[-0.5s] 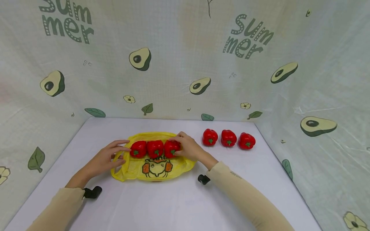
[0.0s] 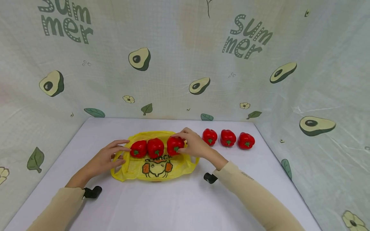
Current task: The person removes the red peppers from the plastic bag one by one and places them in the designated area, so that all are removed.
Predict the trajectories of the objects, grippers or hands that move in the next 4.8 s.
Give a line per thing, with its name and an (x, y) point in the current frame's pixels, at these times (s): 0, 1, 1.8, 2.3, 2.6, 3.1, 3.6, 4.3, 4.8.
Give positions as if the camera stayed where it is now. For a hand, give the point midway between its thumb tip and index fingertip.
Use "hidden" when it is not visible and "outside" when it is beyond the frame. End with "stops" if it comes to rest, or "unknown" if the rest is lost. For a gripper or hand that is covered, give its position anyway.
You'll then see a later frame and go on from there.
red bell pepper: (175, 146) (200, 139) (215, 147) (215, 153) (214, 155) stops
right hand: (175, 145) (202, 139) (217, 147) (218, 153) (216, 156) (214, 158) (215, 158) (216, 149) (190, 139)

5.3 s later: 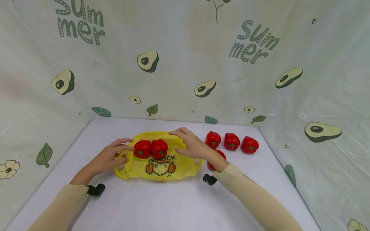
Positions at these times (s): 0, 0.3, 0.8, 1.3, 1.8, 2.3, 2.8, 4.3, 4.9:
red bell pepper: (160, 149) (160, 149) (160, 149) (159, 149) (159, 151) (173, 146) (205, 138) (240, 157) (238, 160)
right hand: (172, 143) (165, 146) (160, 150) (158, 149) (157, 150) (172, 145) (205, 139) (242, 158) (240, 160)

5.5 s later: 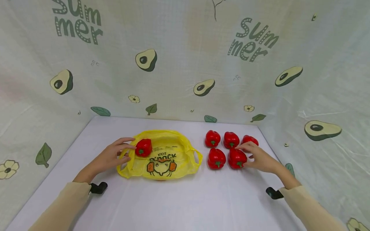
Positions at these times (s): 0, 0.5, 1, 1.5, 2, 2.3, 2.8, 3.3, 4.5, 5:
red bell pepper: (143, 148) (143, 148) (143, 148) (143, 148) (144, 148) (143, 149) (144, 148) (147, 151) (169, 141) (202, 134)
right hand: (242, 159) (229, 141) (189, 130) (155, 139) (142, 147) (141, 147) (141, 147) (146, 150) (169, 142) (203, 135)

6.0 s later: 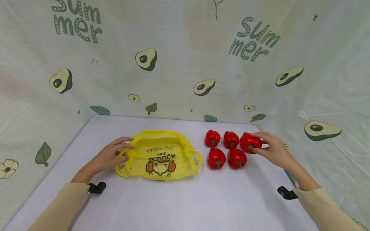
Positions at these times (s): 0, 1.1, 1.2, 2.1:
red bell pepper: (250, 143) (257, 160) (257, 161) (255, 162)
right hand: (255, 144) (262, 162) (262, 162) (260, 164)

